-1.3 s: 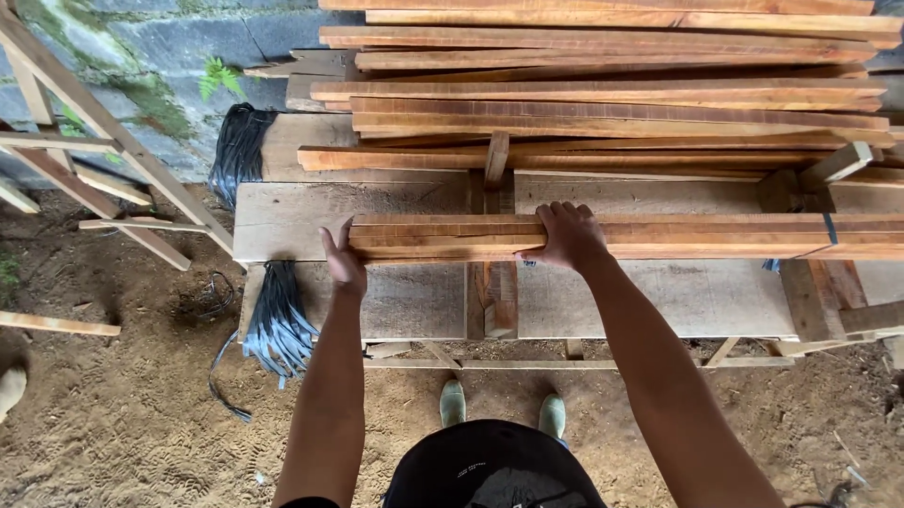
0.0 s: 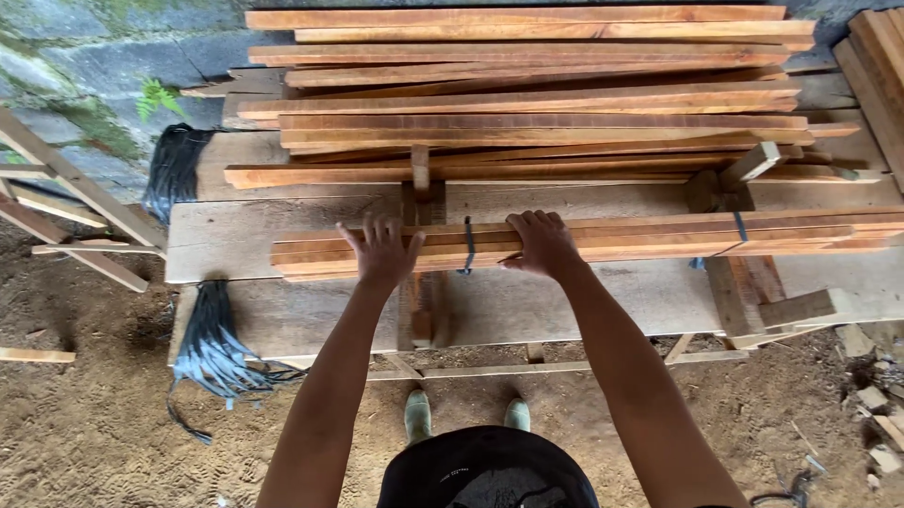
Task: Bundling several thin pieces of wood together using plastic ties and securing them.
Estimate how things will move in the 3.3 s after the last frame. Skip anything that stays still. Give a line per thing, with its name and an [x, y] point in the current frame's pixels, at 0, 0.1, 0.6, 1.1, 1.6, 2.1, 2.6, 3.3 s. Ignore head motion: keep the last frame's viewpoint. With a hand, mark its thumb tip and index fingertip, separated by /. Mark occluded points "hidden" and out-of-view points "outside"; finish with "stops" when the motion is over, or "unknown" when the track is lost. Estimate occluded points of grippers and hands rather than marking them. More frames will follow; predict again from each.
tied bundle of thin wooden slats: [605, 238] [605, 238] [594, 236] [596, 232] [594, 233] [587, 231] [592, 237] [600, 257]
left hand: [417, 236]/[396, 226] [453, 243]/[429, 227] [505, 262]/[488, 219] [497, 259]/[486, 220] [495, 260]/[485, 222] [523, 259]/[511, 217] [520, 267]/[510, 228] [535, 282]/[518, 241]
right hand: [509, 269]/[510, 222] [539, 266]/[543, 219] [609, 260]/[629, 218] [610, 253]/[628, 216] [610, 253]/[631, 214] [610, 254]/[618, 209] [643, 257]/[660, 221] [654, 275]/[666, 240]

